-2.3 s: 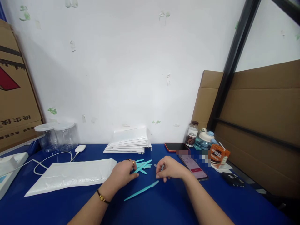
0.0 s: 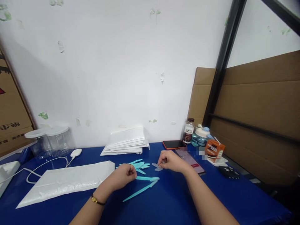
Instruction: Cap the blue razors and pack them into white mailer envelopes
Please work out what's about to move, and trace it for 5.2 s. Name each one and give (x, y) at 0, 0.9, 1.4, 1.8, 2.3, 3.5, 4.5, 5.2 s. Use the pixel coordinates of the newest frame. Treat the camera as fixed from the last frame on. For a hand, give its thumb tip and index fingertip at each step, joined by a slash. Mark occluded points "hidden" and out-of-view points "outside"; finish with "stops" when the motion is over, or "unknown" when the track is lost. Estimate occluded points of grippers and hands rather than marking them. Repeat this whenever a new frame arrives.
blue razor: hidden hidden (138, 162) (138, 159) (140, 173) (140, 179) (140, 179) hidden
blue razor: hidden hidden hidden hidden hidden (139, 167) (141, 176) (141, 176)
clear razor cap: hidden hidden (154, 160) (153, 156) (150, 169) (152, 174) (152, 174) hidden
left hand: (136, 175)/(134, 178) (133, 170)/(133, 169) (137, 163)/(137, 163) (136, 159)/(135, 164) (136, 168)/(137, 168) (138, 168)/(137, 169) (132, 162)/(132, 166) (136, 163)/(136, 167)
right hand: (160, 167)/(159, 167) (162, 175)/(159, 172) (157, 162)/(156, 162) (155, 156)/(155, 156) (151, 170)/(152, 169) (151, 166)/(149, 168) (161, 167)/(160, 167) (153, 166)/(153, 167)

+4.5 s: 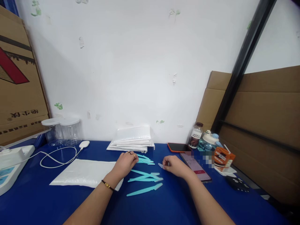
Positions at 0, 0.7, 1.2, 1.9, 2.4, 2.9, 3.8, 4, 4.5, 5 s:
blue razor: hidden (145, 163) (147, 170) hidden hidden hidden hidden hidden hidden hidden
blue razor: hidden hidden hidden hidden hidden (143, 159) (145, 158) (146, 159) (145, 167) hidden
clear razor cap: (161, 165) (157, 164) (156, 170) hidden hidden hidden hidden hidden hidden hidden
clear razor cap: hidden hidden hidden hidden hidden hidden (158, 158) (156, 159) (157, 168) hidden
left hand: (137, 159)/(137, 163) (142, 161)/(142, 164) (144, 168)/(144, 171) (141, 168)/(142, 169) (141, 167)/(141, 168) (140, 161)/(144, 155) (141, 157)/(142, 161) (143, 158)/(143, 163) (140, 161)/(141, 161) (138, 160)/(137, 163)
right hand: (165, 168)/(164, 168) (159, 166)/(158, 167) (162, 163)/(161, 165) (159, 167)/(158, 168) (153, 164)/(154, 162) (154, 162)/(154, 162) (161, 160)/(160, 160) (160, 160)/(159, 161) (167, 160)/(165, 160) (178, 170)/(175, 168)

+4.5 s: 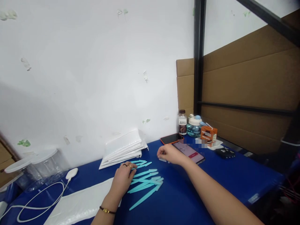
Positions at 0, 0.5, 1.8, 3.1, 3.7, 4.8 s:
blue razor: hidden hidden (135, 165) (140, 171) (140, 171) hidden
blue razor: hidden hidden (136, 162) (134, 162) (136, 165) (141, 170)
clear razor cap: hidden hidden hidden (163, 158) (158, 160) (150, 165)
left hand: (136, 170)/(138, 169) (133, 169)/(134, 172) (131, 169)/(134, 165) (130, 168)/(132, 163) (128, 169)/(132, 169) (136, 170)/(140, 172)
right hand: (161, 158)/(160, 159) (174, 163)/(172, 162) (166, 153)/(162, 155) (162, 153)/(160, 155) (162, 160)/(159, 161) (155, 164)/(151, 166)

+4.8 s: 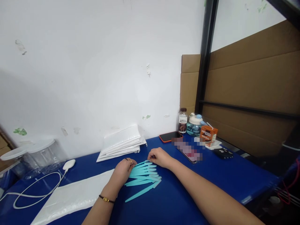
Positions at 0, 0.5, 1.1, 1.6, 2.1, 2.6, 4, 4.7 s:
white bubble mailer: (73, 197) (73, 197) (73, 197) (73, 197) (76, 202) (98, 205) (103, 222) (116, 210)
bunch of blue razors: hidden (141, 176) (143, 176) (140, 172) (145, 161) (151, 137) (125, 147) hidden
left hand: (133, 164)/(137, 167) (138, 190)/(139, 168) (139, 181)/(141, 175) (137, 184)/(138, 166) (97, 210)/(109, 173) (111, 158)/(131, 153) (116, 160)/(141, 152) (123, 155)/(142, 160)
right hand: (152, 159)/(149, 161) (149, 189)/(142, 169) (148, 178)/(145, 172) (148, 172)/(144, 170) (151, 163)/(151, 164) (158, 139)/(153, 139) (123, 136)/(124, 139) (135, 157)/(130, 152)

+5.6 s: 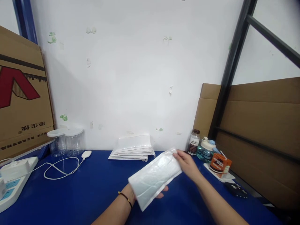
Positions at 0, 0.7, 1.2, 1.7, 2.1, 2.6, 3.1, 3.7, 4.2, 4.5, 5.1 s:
white bubble mailer: (156, 178) (162, 153) stops
white bubble mailer: hidden hidden hidden hidden hidden (121, 159) (134, 166) (134, 159) (124, 146) (99, 142) (96, 170)
bunch of blue razors: hidden hidden hidden hidden hidden hidden hidden (164, 189) (156, 182) (151, 180) (158, 186)
left hand: (156, 171)/(164, 178) (153, 168)/(157, 171) (142, 163)/(143, 163) (117, 155)/(118, 154) (118, 155)/(119, 154) (110, 151)/(118, 150) (133, 154)/(131, 151) (138, 153)/(133, 145) (132, 143)/(128, 135) (109, 140)/(109, 134) (122, 164)/(116, 155)
right hand: (175, 155)/(172, 157) (174, 149)/(174, 151) (157, 140)/(156, 142) (142, 141)/(140, 146) (141, 138)/(142, 141) (141, 161)/(136, 159) (158, 177)/(151, 182) (154, 192)/(148, 172) (154, 188)/(147, 172) (154, 188)/(147, 174) (169, 166)/(163, 156)

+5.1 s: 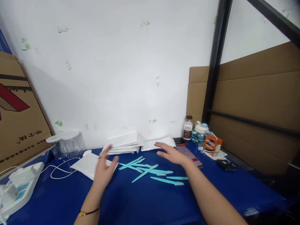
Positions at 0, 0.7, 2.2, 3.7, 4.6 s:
bunch of blue razors: (151, 172) (154, 176) (142, 177) stops
left hand: (116, 158)/(110, 150) (154, 184)/(154, 169) (135, 158)/(136, 159) (133, 176)/(131, 175) (136, 163)/(136, 161)
right hand: (159, 153)/(155, 145) (164, 184)/(159, 167) (151, 157)/(150, 159) (159, 154)/(159, 156) (157, 158)/(158, 159)

